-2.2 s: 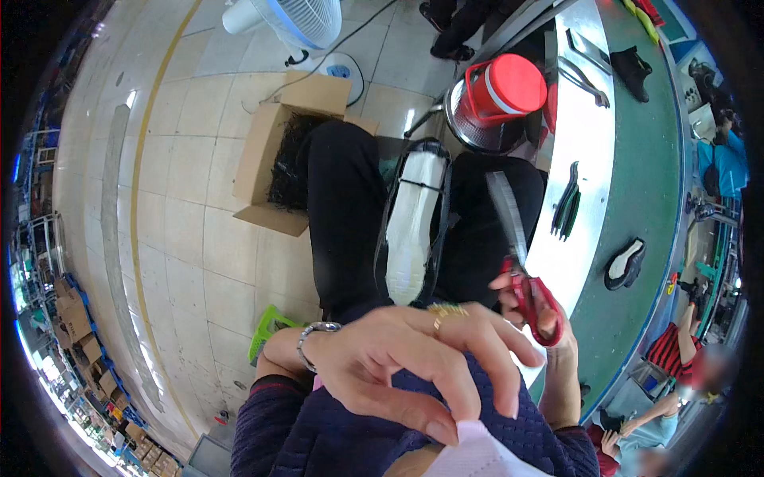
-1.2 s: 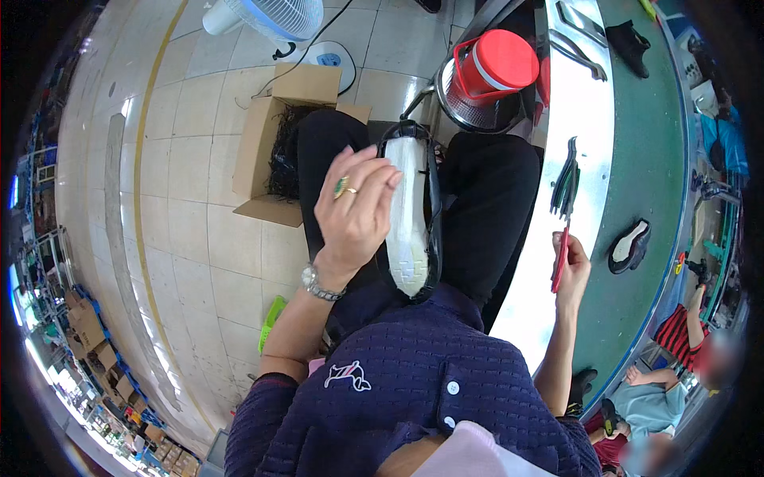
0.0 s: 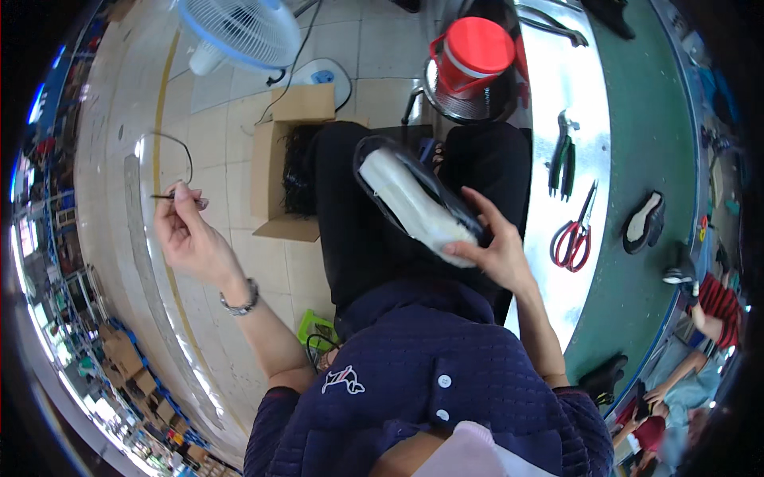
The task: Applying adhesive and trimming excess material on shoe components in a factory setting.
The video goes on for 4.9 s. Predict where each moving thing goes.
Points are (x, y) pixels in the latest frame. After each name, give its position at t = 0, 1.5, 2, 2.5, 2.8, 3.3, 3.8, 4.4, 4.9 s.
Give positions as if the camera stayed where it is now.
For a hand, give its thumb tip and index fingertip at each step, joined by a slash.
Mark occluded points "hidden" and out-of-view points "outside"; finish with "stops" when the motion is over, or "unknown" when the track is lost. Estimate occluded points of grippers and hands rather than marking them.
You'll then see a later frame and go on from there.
green-handled lasting pliers: (562, 150) (507, 176) (517, 127) (509, 138) (496, 133) (489, 150) (449, 150) (428, 152) (497, 134)
black ankle boot with white insole: (420, 203) (448, 160) (443, 153) (440, 155) (437, 157) (446, 151) (448, 147) (444, 144) (434, 183)
left hand: (190, 188)/(191, 181) (459, 187)/(462, 131) (460, 180)/(460, 135) (464, 174)/(460, 137) (461, 172)/(458, 145) (443, 170)/(433, 123) (432, 174)/(428, 141) (416, 188)/(385, 131) (395, 203)/(358, 123)
right hand: (447, 247)/(467, 192) (503, 195)/(511, 147) (515, 152)/(524, 101) (508, 160)/(514, 109) (501, 164)/(506, 112) (496, 169)/(489, 115) (470, 172)/(466, 112) (444, 179)/(438, 123) (498, 178)/(499, 133)

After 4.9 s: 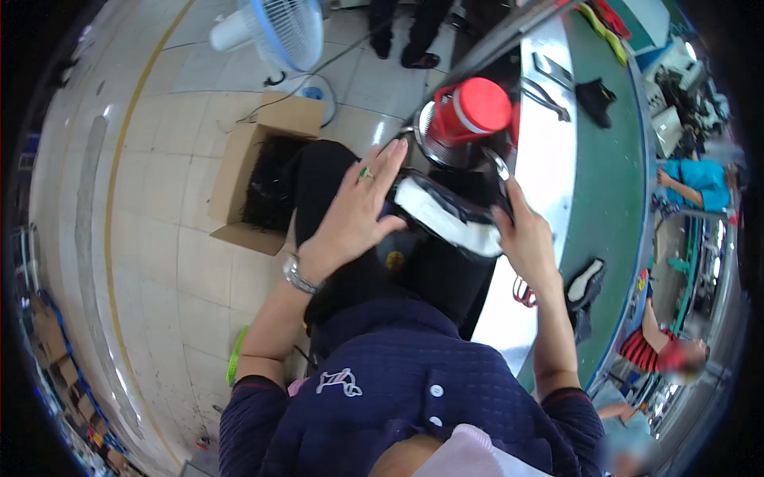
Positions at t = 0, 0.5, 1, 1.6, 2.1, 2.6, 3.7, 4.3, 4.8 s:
green-handled lasting pliers: (505, 185) (421, 250) (417, 260) (401, 200) (397, 200) (401, 234) (372, 310) (372, 303) (381, 210)
black ankle boot with white insole: (444, 215) (379, 224) (399, 237) (390, 240) stops
left hand: (405, 226)/(400, 146) (353, 225)/(347, 221) (379, 258)/(377, 230) (395, 219)/(391, 194) (392, 232)/(380, 197) (368, 238)/(382, 219) (383, 292)/(387, 277) (387, 297)/(389, 279) (388, 300)/(392, 275)
right hand: (495, 220)/(502, 184) (431, 277)/(417, 234) (432, 281)/(402, 239) (412, 227)/(377, 173) (416, 222)/(390, 173) (413, 252)/(394, 210) (401, 307)/(354, 287) (409, 304)/(353, 285) (407, 234)/(371, 185)

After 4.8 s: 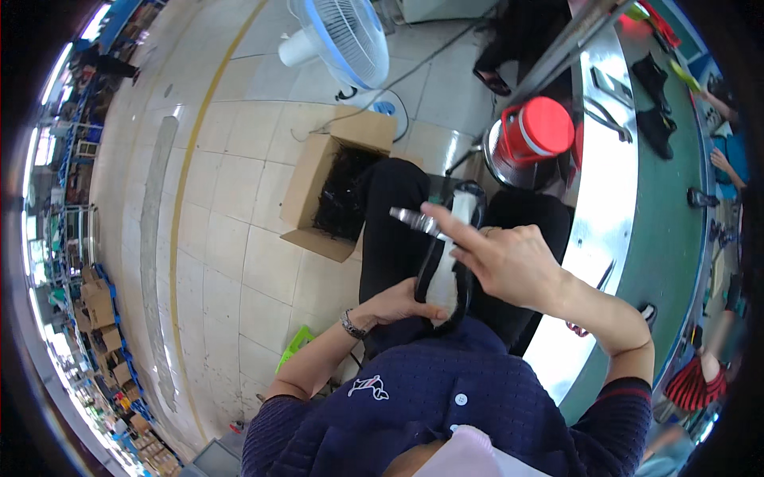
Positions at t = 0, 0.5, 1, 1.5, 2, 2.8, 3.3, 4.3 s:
green-handled lasting pliers: (442, 231) (510, 195) (503, 222) (484, 260) (485, 248) (513, 322) (509, 321) (500, 326)
black ankle boot with white insole: (451, 256) (457, 255) (392, 179) (414, 200) (411, 197) (478, 279) (476, 292) (470, 281)
left hand: (443, 316)/(449, 293) (470, 262)/(459, 221) (422, 245)/(362, 149) (426, 257)/(376, 158) (422, 263)/(374, 155) (499, 253)/(490, 250) (495, 269)/(487, 264) (486, 252)/(483, 254)
right hand: (464, 256)/(433, 207) (514, 207)/(510, 181) (493, 236)/(490, 211) (468, 245)/(457, 235) (462, 241)/(458, 232) (503, 300)/(498, 310) (494, 314)/(495, 310) (485, 316)/(493, 314)

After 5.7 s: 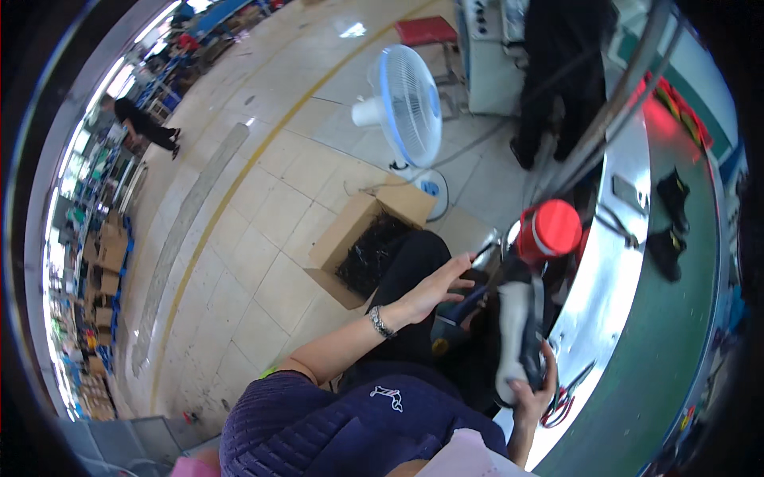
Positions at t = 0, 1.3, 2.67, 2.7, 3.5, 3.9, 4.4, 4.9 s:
black ankle boot with white insole: (521, 334) hidden hidden hidden hidden hidden (612, 431) (612, 431)
black ankle boot with white insole: (665, 253) (665, 253) (665, 253) (665, 253) (665, 253) (665, 253) (665, 253) (661, 285)
left hand: (458, 253)/(475, 261) (152, 297)/outside (368, 220)/(386, 204) (399, 241)/(405, 220) (442, 296)/(444, 255) (433, 299)/(438, 262) (428, 297)/(436, 268) (426, 292)/(432, 264)
right hand: (512, 382)/(545, 346) (552, 296)/(555, 289) (538, 284)/(540, 275) (538, 284)/(539, 275) (539, 282)/(538, 272) (573, 295)/(575, 286) (648, 290)/(655, 285) (664, 289)/(665, 290)

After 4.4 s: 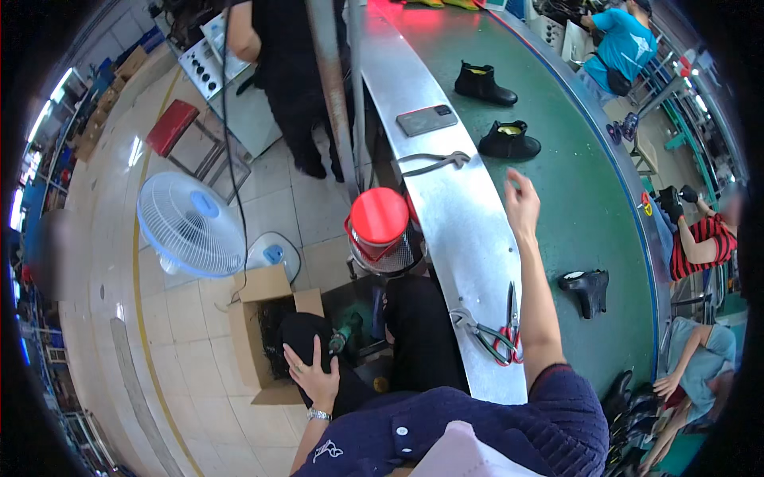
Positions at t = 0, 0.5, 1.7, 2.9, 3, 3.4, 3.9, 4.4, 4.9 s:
green-handled lasting pliers: (483, 334) (483, 334) (481, 320) (358, 369) (361, 367) (356, 369) (320, 363) (315, 365) (469, 286)
black ankle boot with white insole: (510, 143) (517, 162) (300, 390) (348, 393) (347, 392) (338, 396) stops
thin black cord: hidden hidden (289, 392) (340, 358) (342, 358) (333, 366) (333, 363) (335, 363) (323, 369)
left hand: (334, 360)/(316, 339) (329, 360)/(310, 339) (300, 407)/(289, 379) (329, 346)/(322, 328) (331, 347)/(322, 328) (319, 362)/(318, 349) (320, 365)/(322, 354) (316, 363)/(314, 350) (306, 370)/(314, 348)
right hand: (506, 183)/(510, 172) (523, 161)/(526, 160) (483, 334)/(491, 313) (359, 376)/(352, 343) (365, 377)/(357, 344) (372, 378)/(358, 347) (351, 362)/(318, 331) (346, 363)/(315, 337) (465, 296)/(482, 271)

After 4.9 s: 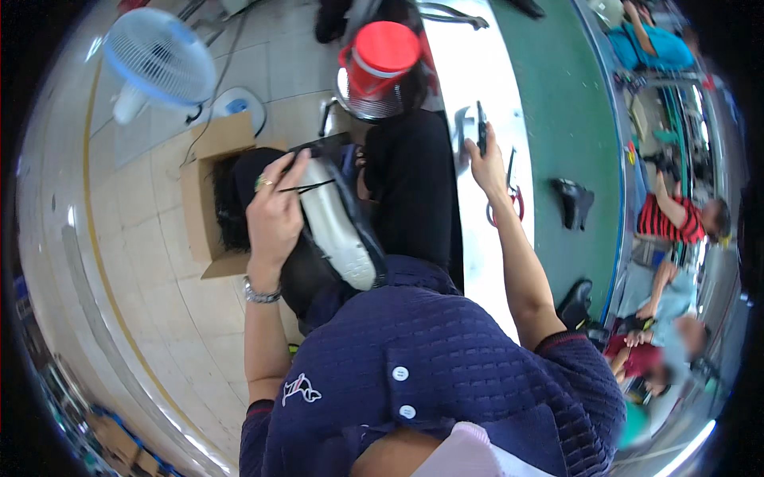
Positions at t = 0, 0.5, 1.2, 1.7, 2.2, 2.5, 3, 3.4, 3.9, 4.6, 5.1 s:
red-handled scissors: (511, 193) (501, 205) (377, 242) (500, 206) (510, 212) stops
green-handled lasting pliers: (479, 131) (478, 143) (478, 143) (478, 143) (478, 143) (482, 138) (475, 157) (447, 156) (448, 120) (434, 132) (411, 134)
black ankle boot with white insole: (334, 217) (336, 220) (336, 217) (350, 213) (350, 213) (374, 196) (374, 132) (375, 150) (373, 152) (369, 152) (372, 146)
thin black cord: (310, 186) (308, 190) (315, 182) (256, 195) hidden hidden hidden hidden hidden hidden hidden
left hand: (286, 191)/(306, 154) (287, 188)/(283, 154) (328, 206)/(292, 178) (284, 198)/(288, 193) (210, 208)/(189, 196) (401, 193)/(400, 156) (380, 90)/(358, 97) (390, 172)/(375, 106) (386, 174)/(388, 130) (389, 167)/(387, 128) (389, 161)/(385, 135)
right hand: (468, 144)/(487, 126) (495, 220)/(499, 216) (391, 247)/(395, 277) (490, 212)/(495, 213) (487, 157)/(504, 148) (474, 134)/(490, 127) (470, 161)/(466, 126) (428, 163)/(415, 123) (444, 148)/(438, 100) (432, 143)/(427, 101) (423, 150)/(411, 104)

